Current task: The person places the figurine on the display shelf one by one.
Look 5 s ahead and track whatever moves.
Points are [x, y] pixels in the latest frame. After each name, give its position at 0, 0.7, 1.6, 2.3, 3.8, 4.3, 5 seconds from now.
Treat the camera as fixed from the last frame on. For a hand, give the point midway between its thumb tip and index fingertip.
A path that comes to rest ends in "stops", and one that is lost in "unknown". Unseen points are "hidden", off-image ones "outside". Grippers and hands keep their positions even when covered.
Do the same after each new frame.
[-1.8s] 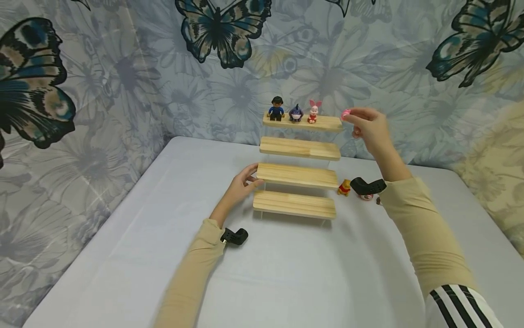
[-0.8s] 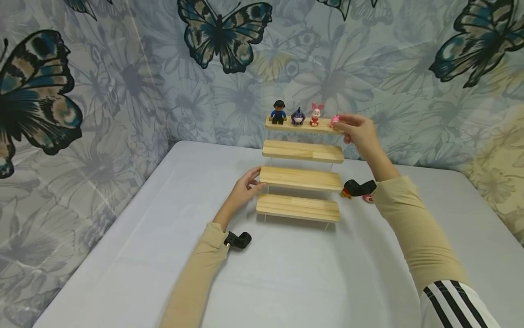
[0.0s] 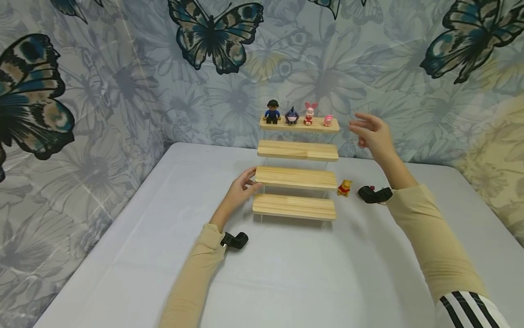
yellow Winnie the Pooh figurine: [345, 188] [345, 188] [343, 188] [342, 188] [349, 152] [323, 145] [280, 143]
right hand: [359, 120] [358, 160] [353, 180] [352, 181] [361, 142] [334, 135] [289, 132]

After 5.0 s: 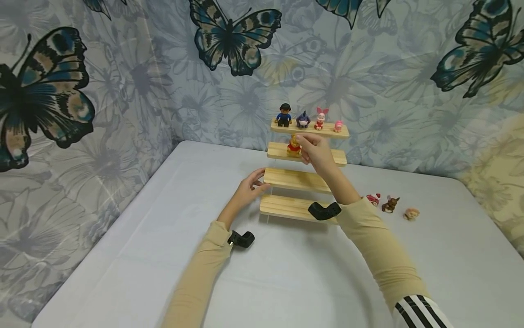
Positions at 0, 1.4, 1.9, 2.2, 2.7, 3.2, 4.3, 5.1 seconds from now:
yellow Winnie the Pooh figurine: [294, 146] [280, 145] stops
right hand: [301, 136] [286, 134] [290, 136] [298, 136] [318, 146] [352, 157] [384, 185] [381, 195]

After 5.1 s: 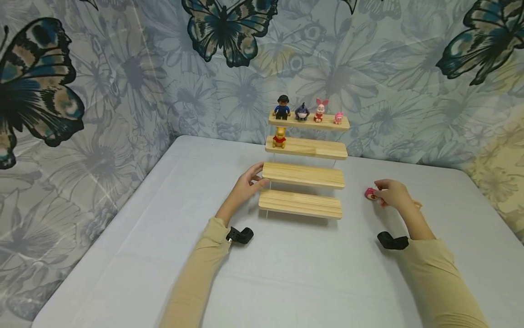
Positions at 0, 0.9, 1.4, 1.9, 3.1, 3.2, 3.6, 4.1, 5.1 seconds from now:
round pink bear head figurine: [372, 194] [368, 186] [366, 174] [361, 157] [301, 144] stops
right hand: [383, 188] [379, 179] [379, 167] [372, 149] [308, 135] [307, 134] [307, 132] [310, 133] [358, 155]

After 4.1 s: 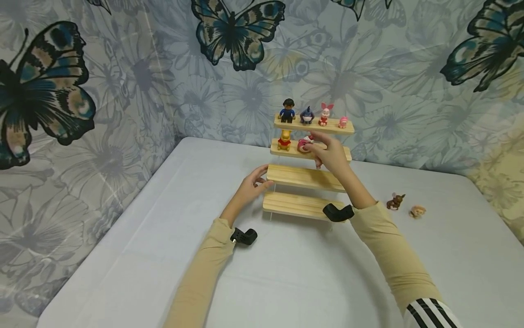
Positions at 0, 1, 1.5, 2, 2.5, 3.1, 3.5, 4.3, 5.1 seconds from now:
brown deer figurine: [395, 202] [395, 202] [395, 202] [400, 201] [400, 199] [396, 201] [397, 198] [379, 184] [356, 154]
right hand: [314, 136] [362, 159] [403, 179] [412, 192] [410, 195] [409, 197] [410, 193] [398, 180] [374, 147]

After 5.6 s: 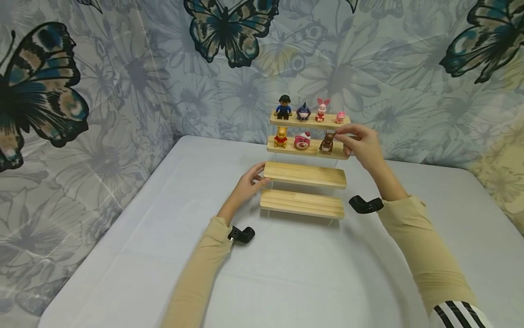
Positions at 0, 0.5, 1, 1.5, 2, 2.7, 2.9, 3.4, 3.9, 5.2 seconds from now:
small beige figurine: hidden [420, 206] [420, 206] [420, 206] [420, 206] [420, 206] [419, 206] [415, 205] [413, 205] [366, 154]
right hand: [344, 134] [336, 133] [343, 130] [384, 131] [441, 149] [434, 193] [430, 200] [426, 202] [423, 202] [375, 152]

